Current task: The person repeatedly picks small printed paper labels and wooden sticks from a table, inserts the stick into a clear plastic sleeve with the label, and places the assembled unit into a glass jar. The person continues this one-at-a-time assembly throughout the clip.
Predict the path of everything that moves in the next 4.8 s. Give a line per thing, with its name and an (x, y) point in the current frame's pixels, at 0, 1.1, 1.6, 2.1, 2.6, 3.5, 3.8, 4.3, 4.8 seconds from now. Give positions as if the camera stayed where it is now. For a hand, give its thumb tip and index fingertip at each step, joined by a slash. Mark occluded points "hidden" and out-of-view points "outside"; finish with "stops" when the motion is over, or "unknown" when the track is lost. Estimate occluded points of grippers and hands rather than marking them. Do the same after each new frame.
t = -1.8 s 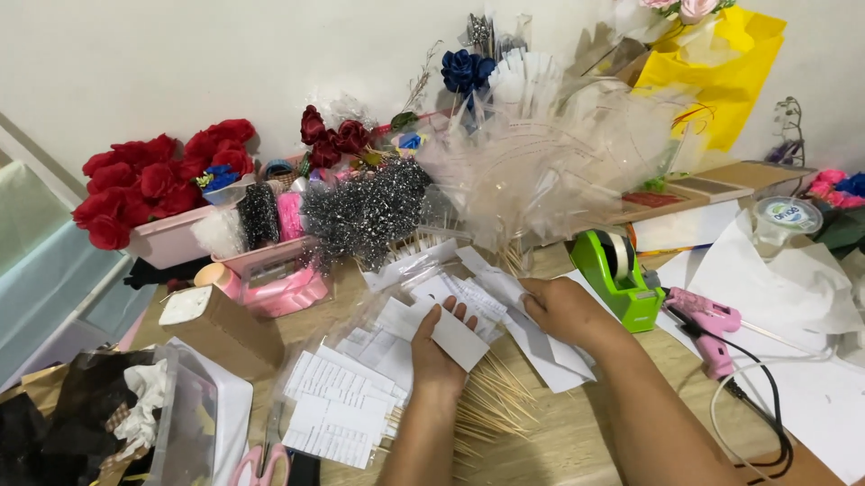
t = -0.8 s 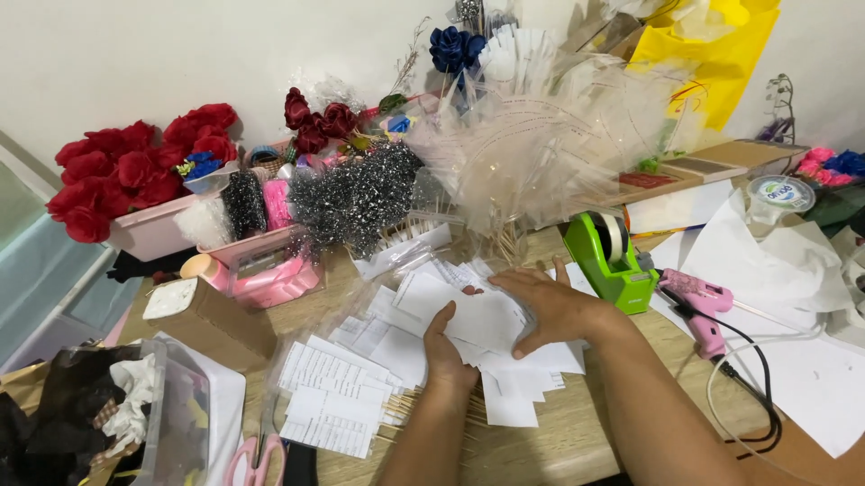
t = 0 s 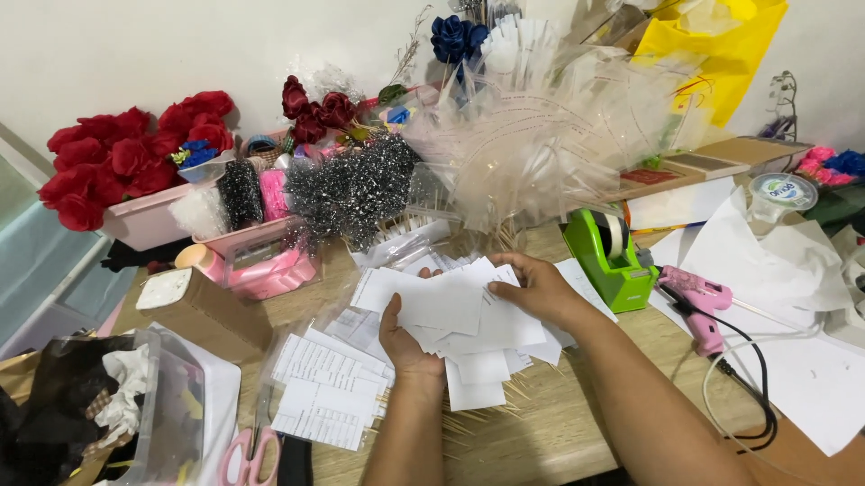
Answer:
stack of white paper labels: (459, 311) (435, 312) (422, 320) (416, 311) (415, 307) (412, 309) (427, 322) (436, 313) (419, 305)
left hand: (407, 283)/(418, 270) (397, 301)/(393, 275) (375, 303)/(403, 272) (380, 298)/(408, 266) (399, 293)/(417, 269) (372, 299)/(408, 275) (383, 291)/(415, 278) (388, 284)/(443, 270) (364, 306)/(408, 271)
right hand: (496, 287)/(494, 260) (477, 297)/(473, 251) (463, 347)/(450, 285) (454, 350)/(452, 273) (443, 358)/(436, 352) (478, 399)/(434, 336) (482, 382)/(471, 362) (496, 308)/(457, 287) (457, 346)/(456, 281)

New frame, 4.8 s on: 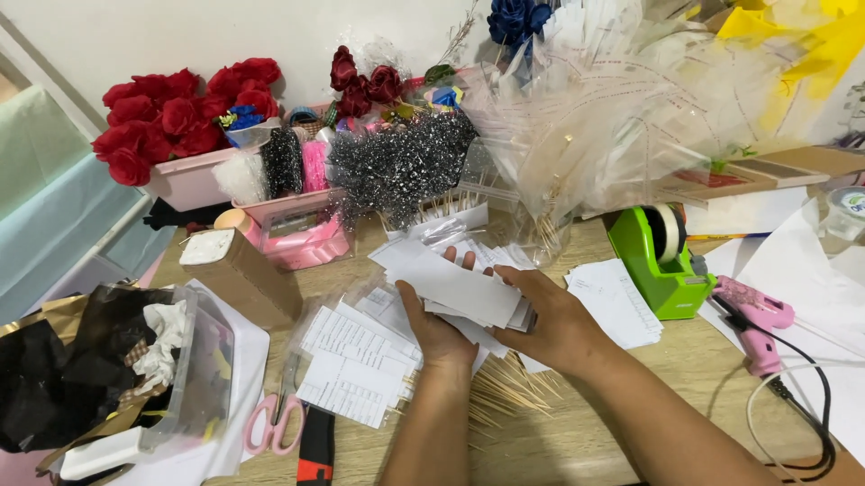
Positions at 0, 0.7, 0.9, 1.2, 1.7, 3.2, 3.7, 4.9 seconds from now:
stack of white paper labels: (457, 289) (475, 296) (488, 301) (512, 323) (514, 329) (496, 316) (507, 329) (453, 304)
left hand: (401, 284)/(447, 253) (456, 273)/(485, 263) (482, 286)/(503, 282) (525, 306)/(549, 325) (502, 283)/(544, 300) (490, 281)/(511, 280) (514, 291)/(540, 302) (425, 279)/(393, 268)
right hand: (494, 335)/(498, 269) (485, 376)/(476, 297) (516, 410)/(484, 277) (552, 260)/(554, 218) (529, 283)/(537, 237) (508, 401)/(491, 281) (523, 314)/(527, 236) (526, 341)/(521, 274)

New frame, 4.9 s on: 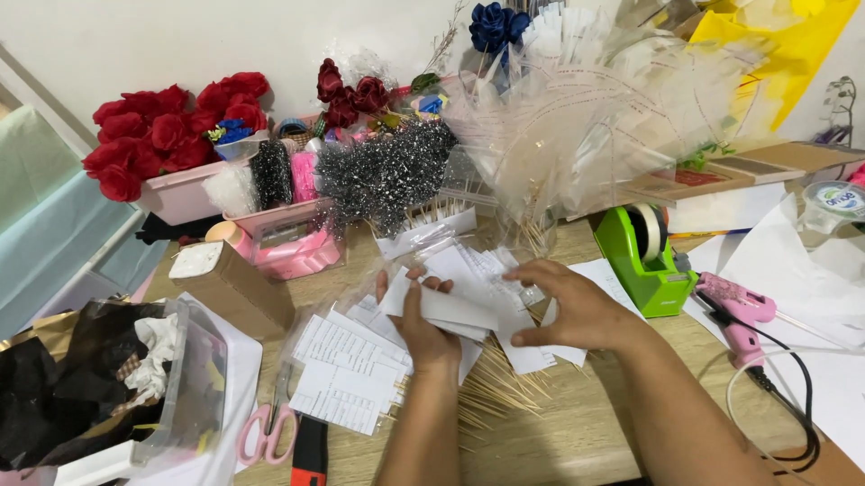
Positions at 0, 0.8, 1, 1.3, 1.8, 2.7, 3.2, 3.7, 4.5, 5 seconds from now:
stack of white paper labels: (443, 308) (452, 316) (458, 320) (463, 321) (478, 326) (502, 341) (573, 332) (586, 355) (580, 360) (601, 367)
left hand: (415, 283)/(384, 274) (417, 280)/(409, 273) (430, 280)/(421, 269) (439, 280)/(431, 267) (470, 286)/(455, 269) (493, 307)/(489, 269) (455, 285)/(449, 252) (433, 289)/(434, 257) (547, 349)/(559, 305) (558, 368)/(562, 362)
right hand: (515, 342)/(510, 276) (537, 351)/(506, 307) (543, 346)/(513, 307) (542, 303)/(529, 273) (494, 361)/(495, 304) (523, 383)/(525, 343) (589, 351)/(597, 306) (607, 385)/(606, 357) (593, 394)/(593, 360) (673, 359)/(699, 319)

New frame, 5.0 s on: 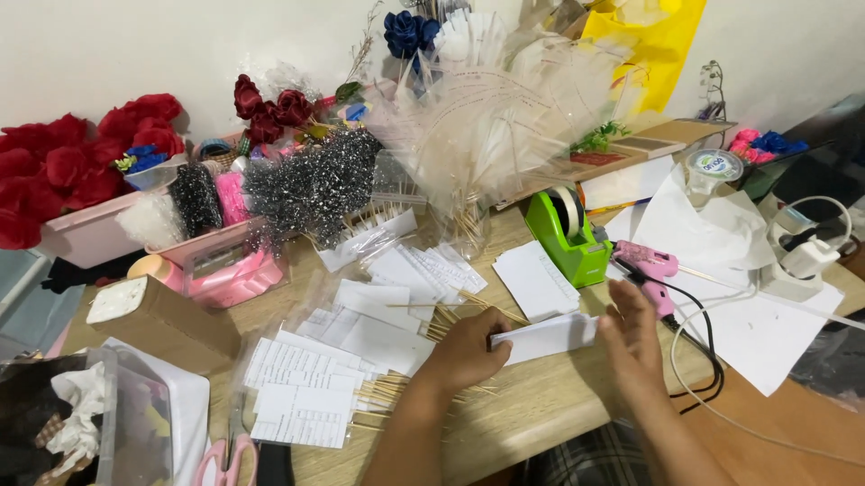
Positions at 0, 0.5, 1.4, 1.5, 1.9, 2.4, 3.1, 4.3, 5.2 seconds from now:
stack of white paper labels: (543, 337) (550, 345) (554, 266) (527, 271) (520, 280) (523, 280) (534, 278) stops
left hand: (506, 346)/(509, 339) (527, 361)/(527, 347) (518, 332)/(507, 305) (511, 334)/(502, 317) (519, 331)/(503, 324) (521, 320)/(501, 335) (525, 282)/(504, 274) (523, 381)/(519, 365) (433, 403)/(427, 401)
right hand: (601, 319)/(618, 281) (626, 345)/(596, 301) (566, 284)/(576, 245) (547, 283)/(551, 266) (561, 296)/(566, 291) (561, 284)/(569, 283) (559, 289)/(567, 284) (524, 351)/(523, 368) (502, 339)/(490, 336)

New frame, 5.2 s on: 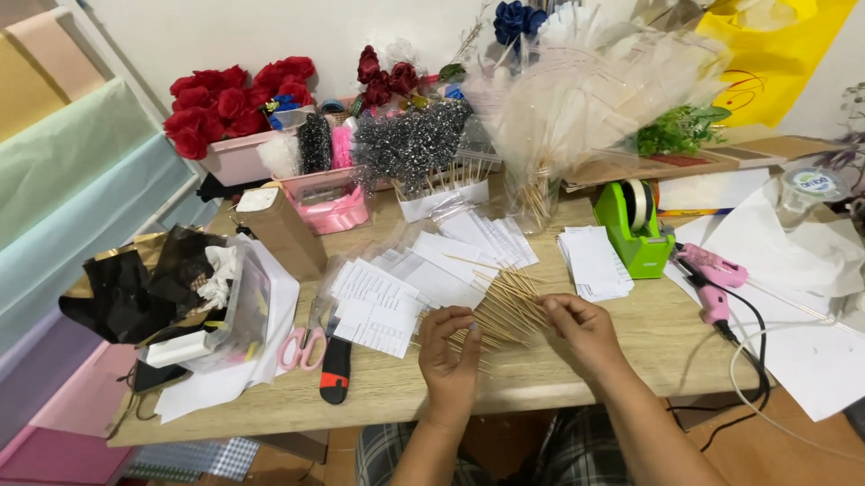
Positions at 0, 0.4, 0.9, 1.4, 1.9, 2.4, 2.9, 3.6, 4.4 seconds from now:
pile of sleeved labels on wooden sticks: (435, 286) (435, 286) (435, 286) (435, 286) (438, 290) (432, 291) (416, 290) stops
left hand: (476, 328)/(472, 323) (445, 321)/(444, 315) (341, 316)/(336, 311) (306, 322)/(291, 299) (540, 306)/(526, 269) (545, 324)/(528, 303) (517, 328)/(498, 309) (459, 243)/(456, 245) (482, 242)/(476, 229)
right hand: (549, 304)/(538, 300) (559, 300)/(550, 298) (554, 313)/(547, 311) (558, 307)/(553, 301) (568, 293)/(561, 278) (562, 288)/(563, 283) (558, 285)/(558, 281) (510, 242)/(511, 237) (502, 242)/(504, 246)

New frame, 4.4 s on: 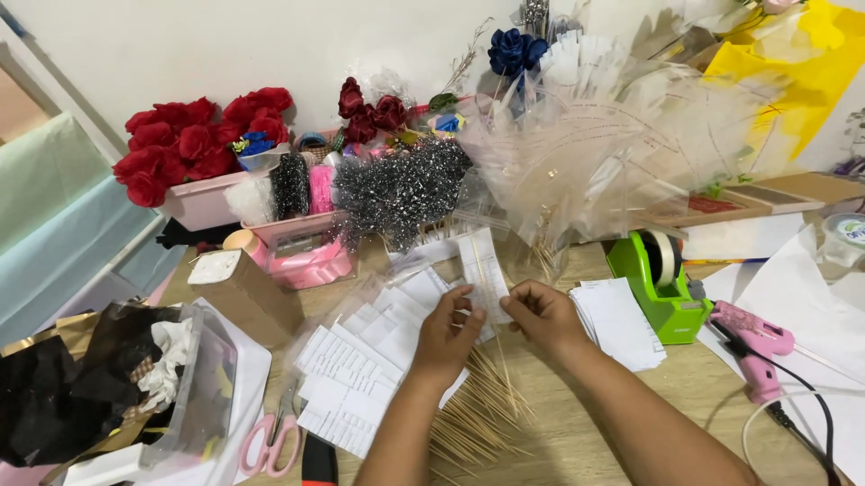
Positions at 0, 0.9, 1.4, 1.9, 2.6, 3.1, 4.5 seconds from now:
clear plastic sleeve with wooden stick: (485, 286) (488, 312) (495, 315) (489, 303) (463, 287) (454, 287) (428, 286)
single white paper label: (484, 275) (491, 308) (497, 312) (495, 300) (463, 287) (446, 287) (493, 283)
left hand: (482, 312)/(473, 291) (482, 345)/(489, 366) (486, 350)/(475, 392) (415, 320)/(458, 311) (422, 298)/(414, 277) (408, 293)/(400, 280) (377, 291)/(381, 283)
right hand: (504, 303)/(506, 308) (526, 272)/(528, 243) (536, 269)/(536, 255) (543, 269)/(552, 243) (535, 280)/(538, 251) (527, 286)/(545, 249) (540, 281)/(539, 281)

